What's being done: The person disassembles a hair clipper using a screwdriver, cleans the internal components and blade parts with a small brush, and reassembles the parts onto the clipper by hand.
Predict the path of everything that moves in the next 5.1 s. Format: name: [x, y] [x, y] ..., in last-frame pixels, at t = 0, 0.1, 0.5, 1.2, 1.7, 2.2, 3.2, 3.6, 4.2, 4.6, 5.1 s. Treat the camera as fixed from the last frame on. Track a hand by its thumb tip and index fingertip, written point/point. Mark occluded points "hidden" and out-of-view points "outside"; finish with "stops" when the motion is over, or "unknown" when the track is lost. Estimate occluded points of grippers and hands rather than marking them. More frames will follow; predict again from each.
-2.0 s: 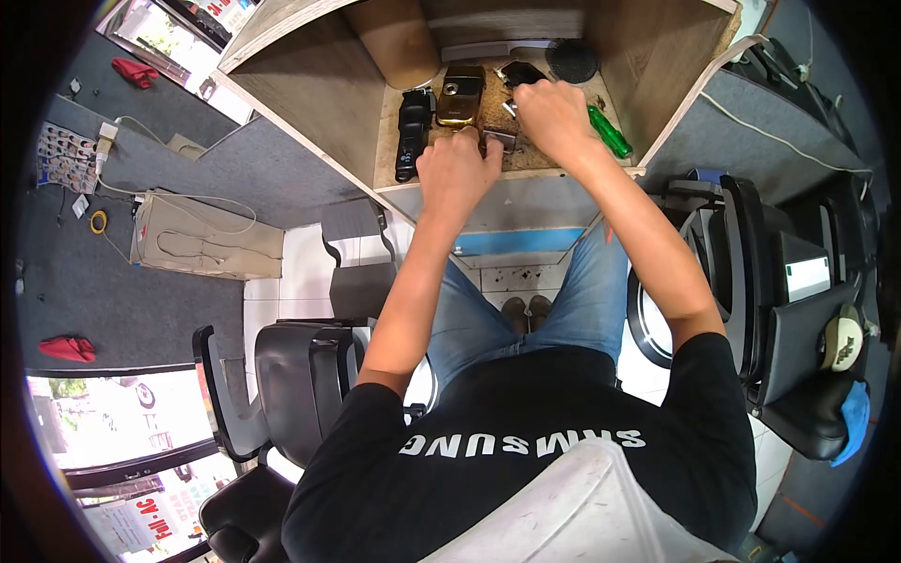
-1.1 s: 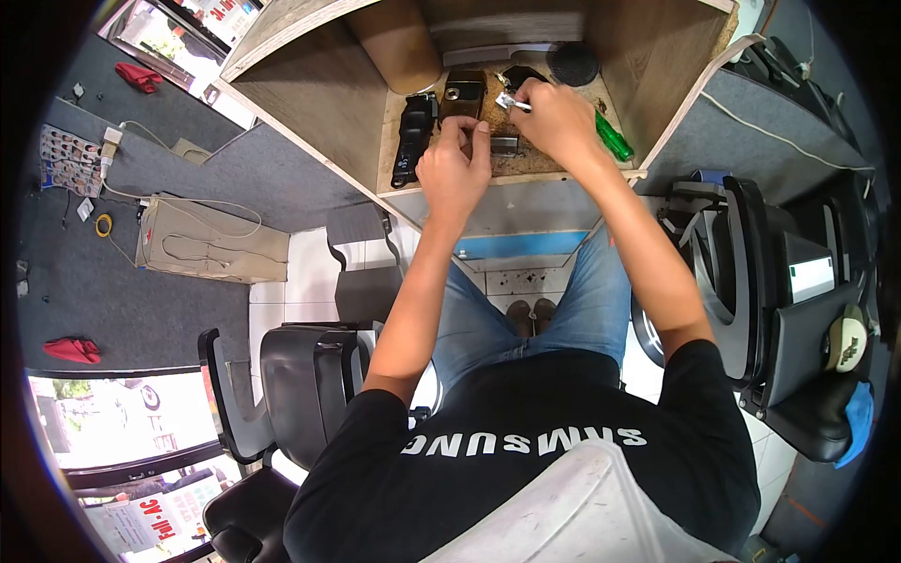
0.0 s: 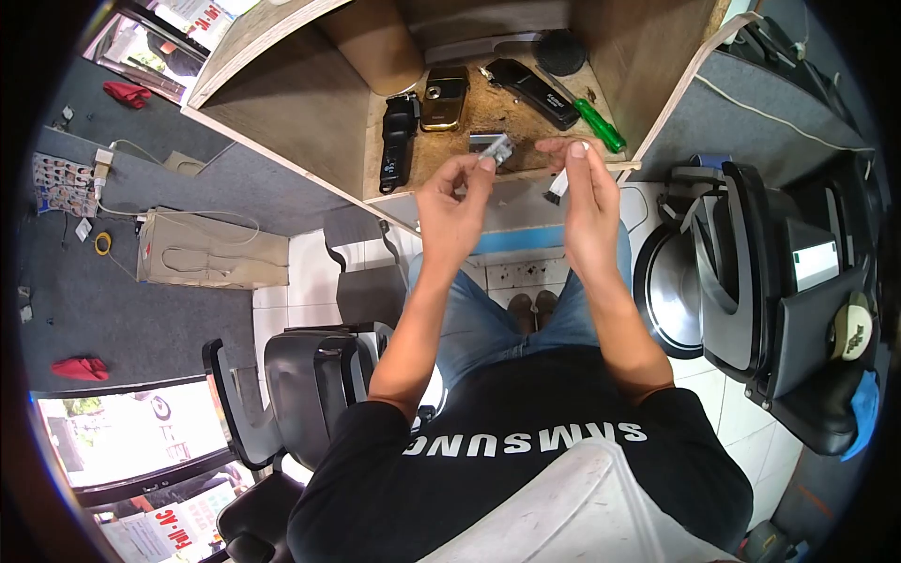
small metal cutter blade: [497, 149] [509, 168] [515, 181] [512, 190] [512, 174] [509, 189] [504, 173] [513, 190] [529, 176] [515, 183] [514, 187]
small white cleaning brush: [560, 182] [564, 180] [550, 181] [560, 184] [551, 195] [541, 183] [543, 184] [556, 175] [579, 163] [564, 181] [558, 183]
left hand: [488, 160]/[491, 168] [499, 180]/[500, 187] [504, 193]/[500, 199] [506, 197]/[502, 199] [515, 188]/[515, 180] [516, 193]/[511, 183] [505, 184]/[509, 178] [497, 189]/[528, 203] [522, 202]/[520, 207] [522, 200]/[510, 174] [518, 202]/[509, 184]
right hand: [573, 143]/[548, 145] [577, 160]/[551, 161] [558, 172]/[545, 174] [532, 179]/[529, 187] [533, 183]/[523, 201] [536, 175]/[528, 173] [539, 174]/[530, 186] [531, 176]/[516, 169] [545, 164]/[541, 168] [535, 173]/[527, 180] [533, 178]/[525, 188]

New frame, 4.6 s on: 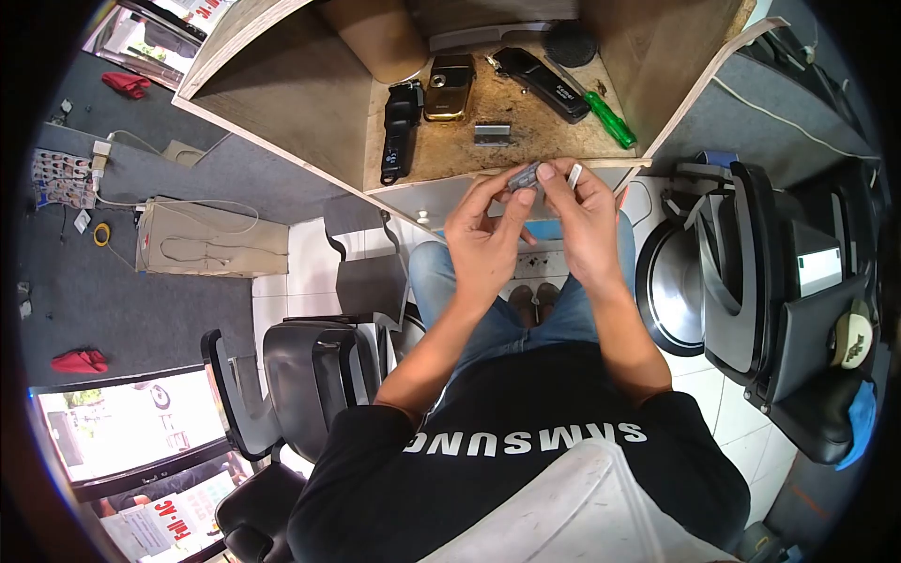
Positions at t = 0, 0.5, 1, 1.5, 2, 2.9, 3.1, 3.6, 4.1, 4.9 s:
small metal cutter blade: [522, 177] [521, 181] [518, 181] [514, 188] [506, 174] [515, 188] [517, 189] [511, 176] [505, 174] [517, 108]
small white cleaning brush: [573, 176] [567, 178] [569, 188] [539, 191] [555, 182] [536, 173] [542, 172] [553, 179] [561, 181] [541, 116]
left hand: [529, 195]/[517, 167] [525, 197]/[516, 177] [517, 190]/[516, 181] [518, 194]/[518, 193] [507, 185]/[507, 185] [519, 197]/[518, 195] [520, 198]/[520, 196] [512, 189]/[512, 189] [506, 186]/[508, 174] [472, 182]/[479, 194]
right hand: [543, 167]/[535, 174] [540, 172]/[532, 182] [583, 164]/[556, 169] [539, 187]/[533, 182] [548, 174]/[539, 174] [542, 156]/[531, 168] [545, 155]/[533, 163] [557, 156]/[546, 177] [525, 183]/[529, 185] [530, 115]/[540, 114]

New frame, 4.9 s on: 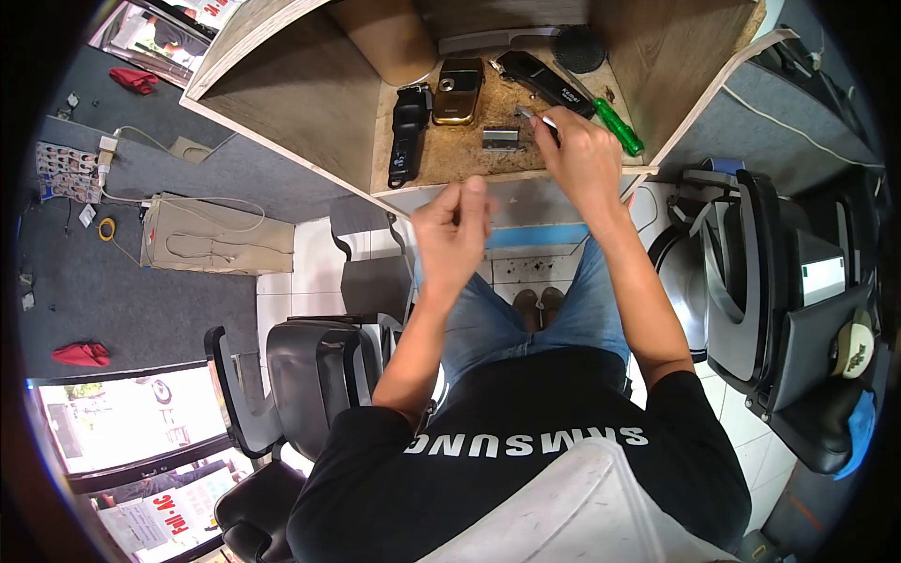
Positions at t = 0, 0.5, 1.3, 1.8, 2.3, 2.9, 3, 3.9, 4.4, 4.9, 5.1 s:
black and maroon hair clipper: [408, 134] [411, 118] [383, 145] [441, 146] [468, 141] [493, 190] [494, 194] [513, 217] [524, 226] [512, 229] [512, 226]
small metal cutter blade: [525, 114] [528, 119] [529, 114] [534, 114] [536, 110] [531, 162] [527, 171] [549, 234] [559, 243] stops
small white cleaning brush: [549, 122] [551, 122] [556, 125] [565, 125] [567, 121] [598, 210] [595, 217] [618, 245] [630, 267] [611, 277] [614, 272]
left hand: [480, 188]/[486, 199] [430, 114]/[387, 96] [365, 117]/[389, 119] [423, 117]/[462, 118] [455, 105]/[477, 98] [522, 185]/[491, 142] [523, 195]/[490, 144] [531, 241]/[517, 178] [528, 265]/[525, 190] [549, 259]/[522, 183] [556, 279]/[518, 185]
right hand: [539, 121]/[548, 121] [542, 127]/[554, 123] [546, 120]/[557, 117] [548, 119]/[557, 116] [554, 115]/[558, 112] [547, 174]/[555, 157] [545, 183]/[554, 166] [555, 229]/[561, 208] [578, 237]/[579, 215] [564, 240]/[572, 224] [568, 232]/[576, 222]

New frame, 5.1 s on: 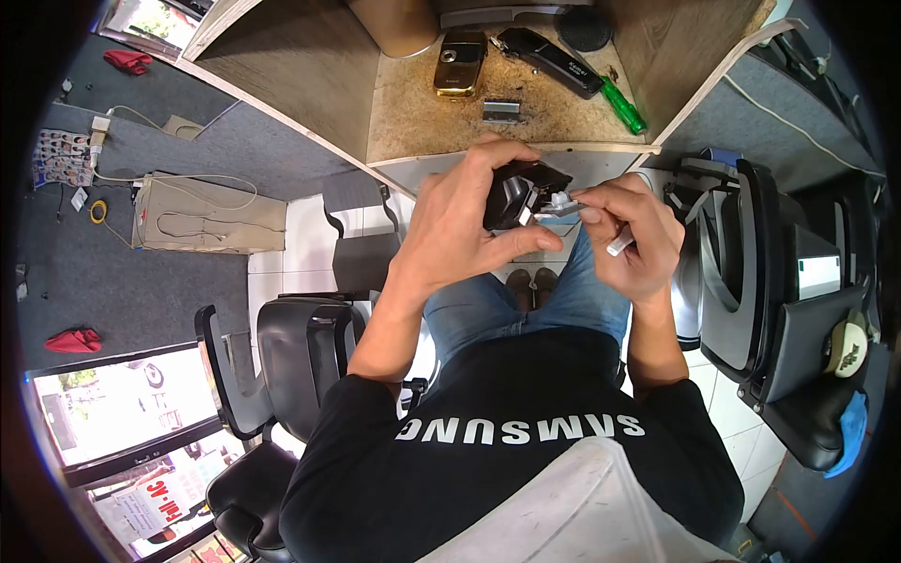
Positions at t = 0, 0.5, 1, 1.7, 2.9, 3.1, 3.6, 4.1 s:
black and maroon hair clipper: [515, 194] [513, 204] [517, 196] [529, 206] [543, 215] [552, 225] stops
small metal cutter blade: [562, 207] [552, 210] [550, 220] [561, 222] [569, 245] stops
small white cleaning brush: [619, 243] [630, 245] [632, 254] [633, 249] [639, 261] stops
left hand: [559, 250]/[522, 151] [510, 185]/[523, 169] [521, 210]/[528, 179] [576, 242]/[536, 170] [572, 252]/[532, 165] [557, 243]/[538, 175] [570, 255]/[543, 172] [570, 255]/[540, 169]
right hand: [573, 201]/[582, 190] [571, 213]/[580, 201] [566, 217]/[571, 204] [570, 219]/[580, 202] [579, 229]/[586, 217] [580, 231]/[586, 219] [587, 229]/[592, 215] [584, 228]/[596, 215]

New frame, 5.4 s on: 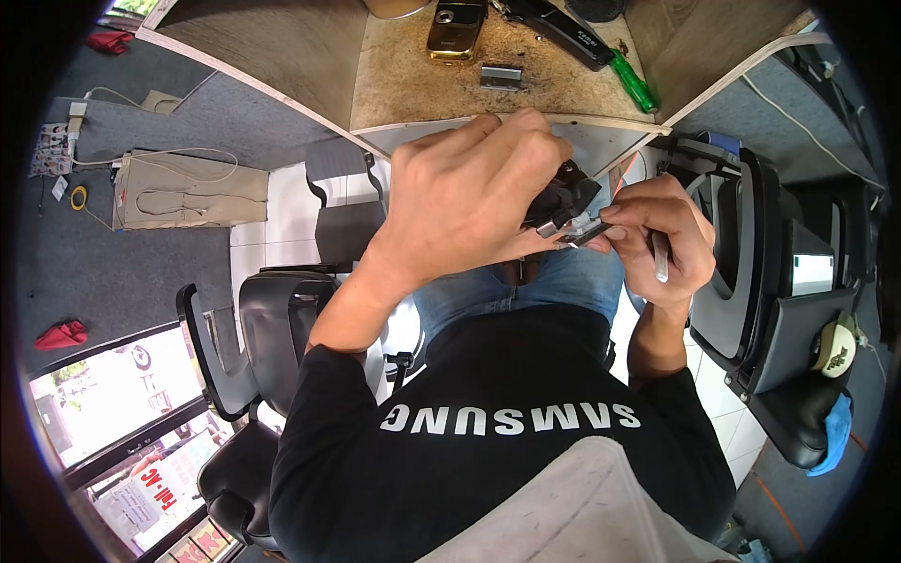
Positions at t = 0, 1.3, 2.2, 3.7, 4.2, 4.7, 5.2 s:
small white cleaning brush: [660, 258] [659, 257] [658, 258] [655, 256] [653, 265] [644, 270] [644, 264]
left hand: [573, 222]/[555, 145] [581, 238]/[545, 144] [583, 240]/[546, 143] [571, 219]/[550, 145] [567, 227]/[560, 154] [576, 276]/[557, 155] [574, 258]/[553, 155]

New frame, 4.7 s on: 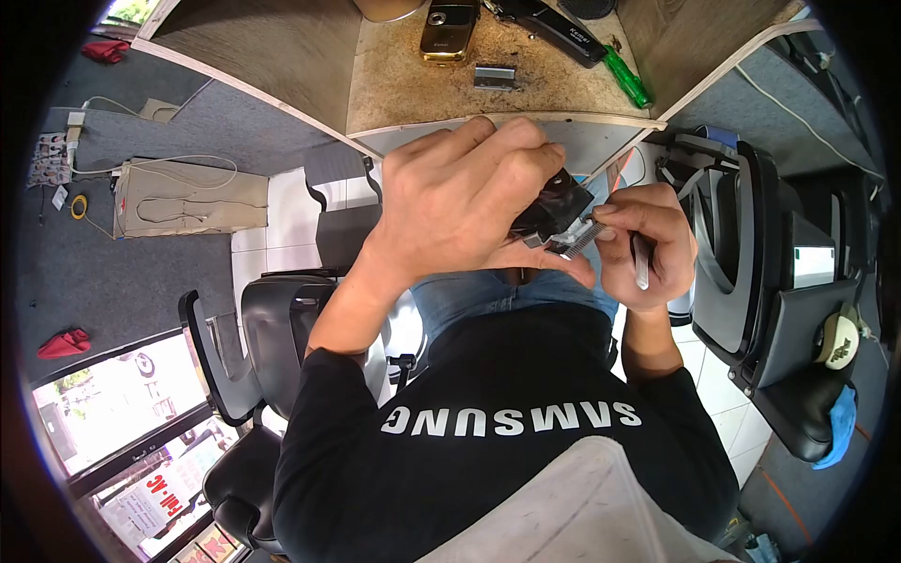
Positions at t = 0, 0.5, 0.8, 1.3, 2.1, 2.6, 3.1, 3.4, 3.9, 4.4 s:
black and maroon hair clipper: [552, 208] [547, 205] [543, 204] [540, 195] [522, 170] [517, 172] [501, 158] [477, 145] [460, 125] [458, 127]
small metal cutter blade: [577, 236] [572, 229] [571, 225] [573, 214] [553, 173] [554, 157] [543, 133] [525, 67] [516, 53] [543, 45]
small white cleaning brush: [641, 265] [640, 258] [639, 257] [636, 261] [634, 197] [622, 182] [593, 152] [576, 82] [567, 62] [579, 59]
left hand: [572, 272]/[548, 151] [569, 255]/[544, 151] [567, 250]/[541, 154] [577, 250]/[545, 155] [581, 217]/[533, 148] [546, 180]/[527, 156] [537, 152]/[522, 142] [522, 81]/[526, 83] [507, 62]/[517, 66] [482, 58]/[499, 65]
right hand: [585, 211]/[607, 205] [585, 207]/[603, 199] [583, 205]/[602, 199] [589, 207]/[607, 196] [570, 181]/[580, 184] [571, 167]/[577, 180] [562, 145]/[553, 165] [543, 75]/[541, 98] [534, 59]/[528, 76] [556, 53]/[564, 61]

